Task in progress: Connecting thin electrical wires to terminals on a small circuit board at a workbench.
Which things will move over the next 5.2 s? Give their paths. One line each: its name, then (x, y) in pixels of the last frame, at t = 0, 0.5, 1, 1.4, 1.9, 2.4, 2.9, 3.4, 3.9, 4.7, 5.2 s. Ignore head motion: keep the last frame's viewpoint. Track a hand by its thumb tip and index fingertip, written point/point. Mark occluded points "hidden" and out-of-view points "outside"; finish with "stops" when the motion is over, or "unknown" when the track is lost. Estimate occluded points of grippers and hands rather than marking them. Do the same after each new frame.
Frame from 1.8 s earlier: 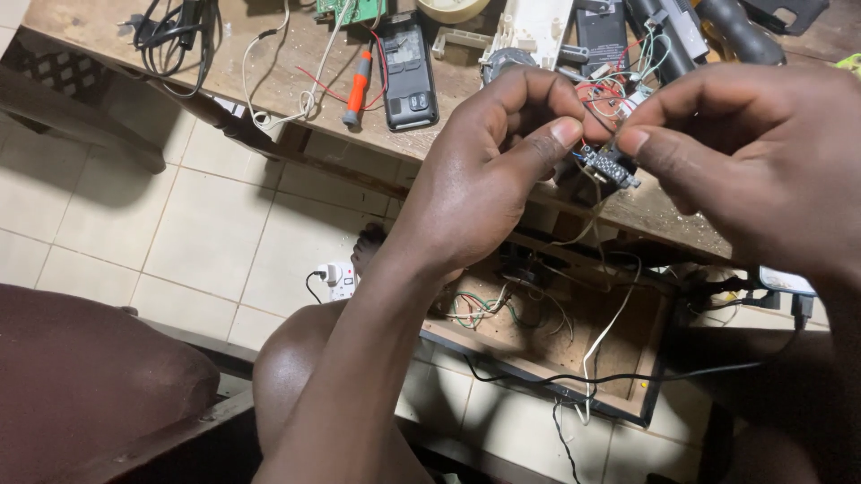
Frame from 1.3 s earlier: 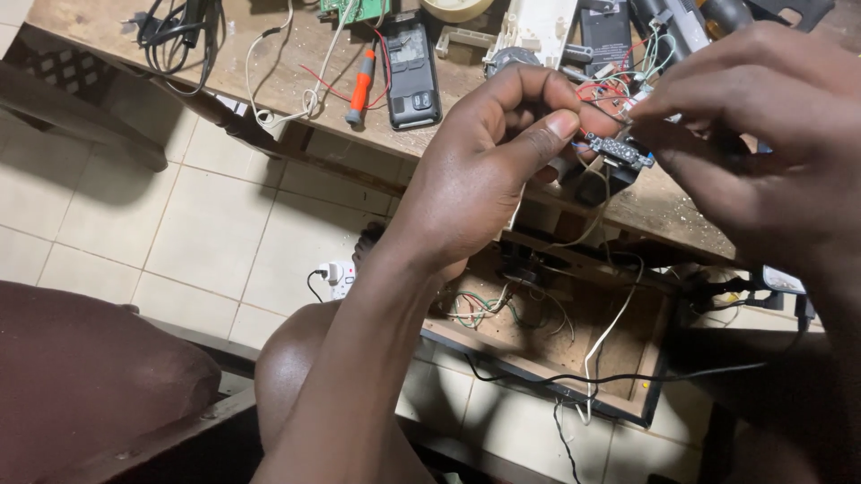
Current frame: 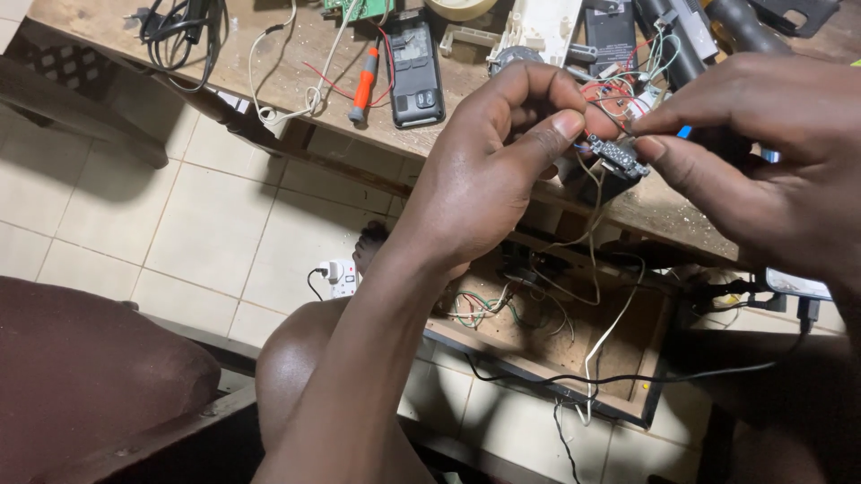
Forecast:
left hand: (575, 117)/(584, 116) (585, 127)/(594, 124) (577, 121)/(588, 117) (580, 121)/(589, 116) (589, 130)/(596, 130) (593, 128)/(599, 121) (605, 126)/(612, 119) (601, 118)/(612, 109) (611, 135)/(623, 97) (613, 137)/(622, 67) (605, 141)/(619, 74)
right hand: (632, 143)/(635, 123) (628, 141)/(633, 149) (643, 139)/(643, 117) (635, 149)/(637, 124) (635, 147)/(640, 147) (656, 134)/(662, 135) (636, 148)/(644, 119) (628, 161)/(648, 128) (628, 146)/(633, 120) (629, 135)/(640, 114) (627, 133)/(632, 118)

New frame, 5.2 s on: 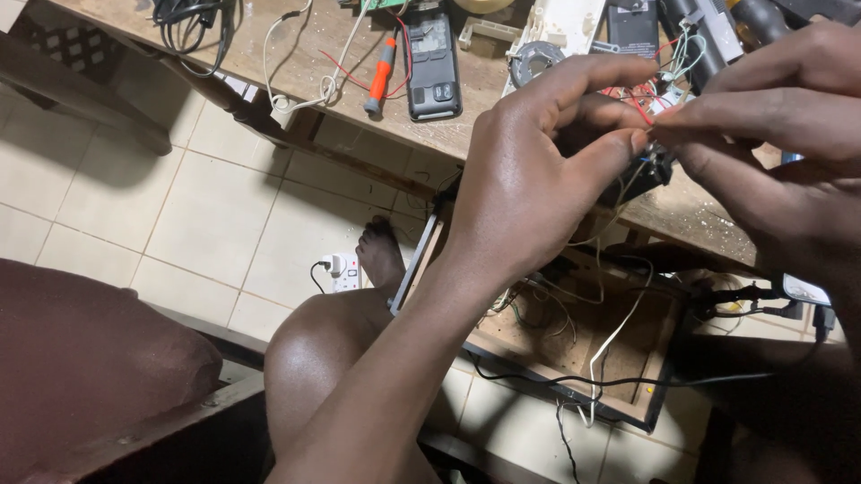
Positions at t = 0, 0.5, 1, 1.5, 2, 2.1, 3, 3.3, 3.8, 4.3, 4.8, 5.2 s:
small circuit board with blue LED display and coloured leads: (652, 161) (656, 168) (655, 161) (651, 162) (644, 161) (640, 163) (634, 166) (634, 169) (634, 168) (640, 147) (649, 134) (659, 144)
thin beige wire: (607, 222) (598, 219) (593, 222) (589, 219) (602, 226) (601, 227) (584, 210) (583, 216) (584, 213) (586, 212) (590, 229) (620, 234)
left hand: (632, 140)/(651, 71) (646, 142)/(653, 78) (642, 136)/(656, 104) (638, 126)/(643, 95) (629, 135)/(644, 100) (626, 137)/(643, 102) (626, 129)/(634, 80) (625, 136)/(631, 91) (632, 132)/(634, 89) (626, 113)/(624, 76) (615, 117)/(621, 99) (642, 129)/(638, 97)
right hand: (652, 132)/(659, 117) (655, 132)/(670, 128) (671, 129)/(671, 127) (660, 131)/(657, 119) (653, 131)/(665, 134) (652, 134)/(659, 142) (674, 120)/(641, 121) (678, 109)/(634, 126) (647, 126)/(662, 121) (626, 178)/(651, 136) (654, 157)/(683, 107) (650, 167)/(678, 139)

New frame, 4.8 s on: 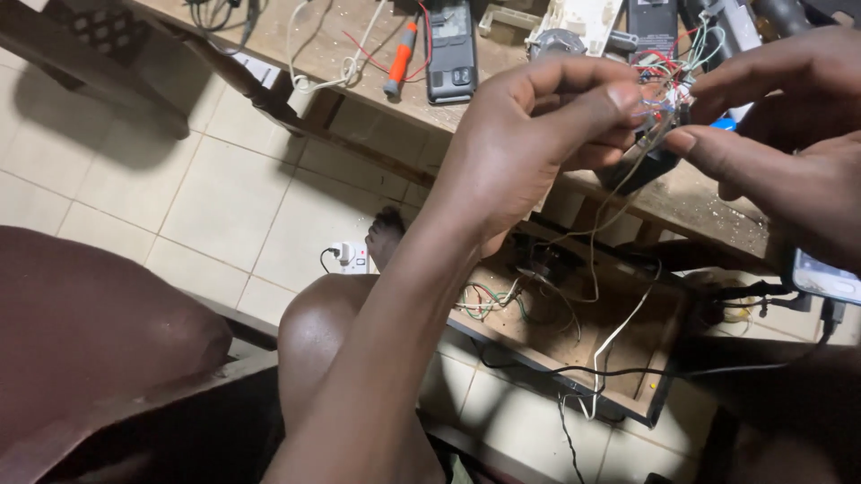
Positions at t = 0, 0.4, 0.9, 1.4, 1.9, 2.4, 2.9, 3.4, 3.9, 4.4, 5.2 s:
small circuit board with blue LED display and coloured leads: (665, 117) (674, 125) (673, 144) (674, 145) (670, 144) (660, 139) (690, 119) (694, 115) (699, 113) (693, 129) (693, 118)
thin beige wire: (601, 208) (631, 214) (633, 212) (630, 207) (627, 202) (627, 204) (627, 206) (635, 200) stops
left hand: (632, 94)/(639, 81) (658, 108)/(655, 78) (681, 111)/(675, 50) (678, 99)/(674, 81) (665, 95)/(668, 88) (636, 95)/(634, 77) (644, 88)/(633, 78) (621, 107)/(660, 84) (624, 118)/(660, 78) (621, 132)/(657, 101) (632, 112)/(646, 93)
right hand: (669, 142)/(700, 93) (664, 150)/(693, 122) (691, 99)/(698, 91) (710, 94)/(735, 72) (724, 83)/(728, 81) (668, 126)/(727, 88) (670, 152)/(711, 99) (680, 130)/(702, 93) (685, 130)/(719, 87) (686, 142)/(717, 106) (685, 140)/(702, 94)

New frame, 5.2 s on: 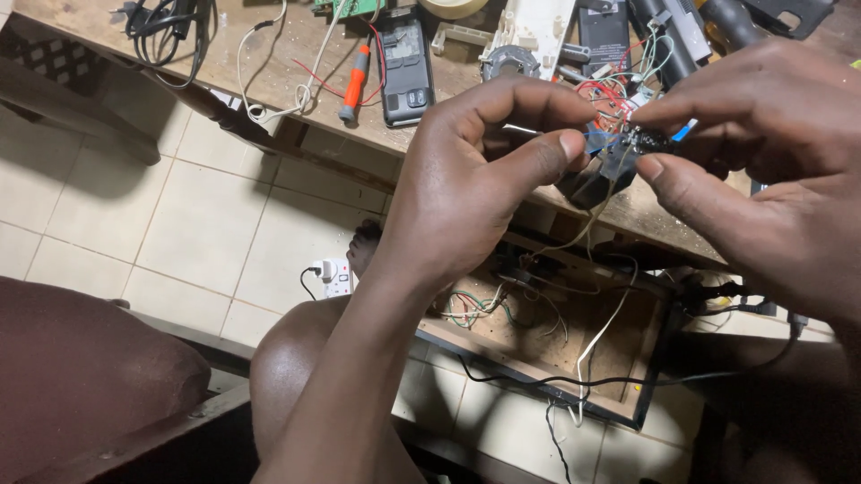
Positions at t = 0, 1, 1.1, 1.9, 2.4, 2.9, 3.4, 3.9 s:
thin beige wire: (593, 216) (593, 217) (593, 217) (592, 219) (592, 219) (590, 224) (578, 238) (579, 236)
left hand: (577, 139)/(589, 119) (582, 144)/(589, 124) (584, 147)/(591, 127) (584, 150)/(586, 130) (585, 147)/(586, 130) (596, 152)/(602, 130) (611, 152)/(615, 131) (612, 150)/(622, 121)
right hand: (636, 159)/(648, 113) (645, 159)/(649, 110) (645, 159)/(649, 111) (642, 162)/(649, 115) (647, 162)/(651, 110) (641, 163)/(655, 108) (653, 163)/(656, 149) (639, 130)/(652, 165)

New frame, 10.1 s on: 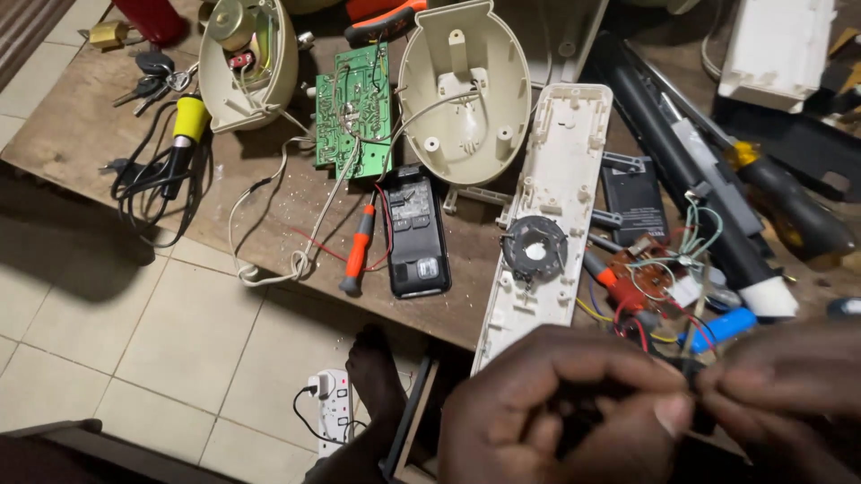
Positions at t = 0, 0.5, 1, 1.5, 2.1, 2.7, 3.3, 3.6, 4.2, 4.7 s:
small circuit board with blue LED display and coloured leads: (691, 376) (647, 410) (642, 412) (644, 417) (657, 424) (673, 419) (669, 432) (664, 432) (667, 433) (687, 431)
left hand: (690, 402)/(667, 378) (614, 395)/(595, 362) (604, 418)/(590, 363) (615, 416)/(591, 365) (624, 411)/(607, 365) (628, 403)/(644, 379) (623, 392)/(629, 382) (627, 400)/(635, 391) (628, 403)/(648, 400) (638, 410)/(655, 405)
right hand: (729, 442)/(728, 371) (674, 406)/(668, 383) (657, 407)/(651, 379) (656, 413)/(647, 386) (657, 403)/(659, 374) (685, 403)/(675, 337) (673, 419)/(667, 399) (667, 414)/(677, 399) (665, 402)/(690, 392) (695, 403)/(711, 357)

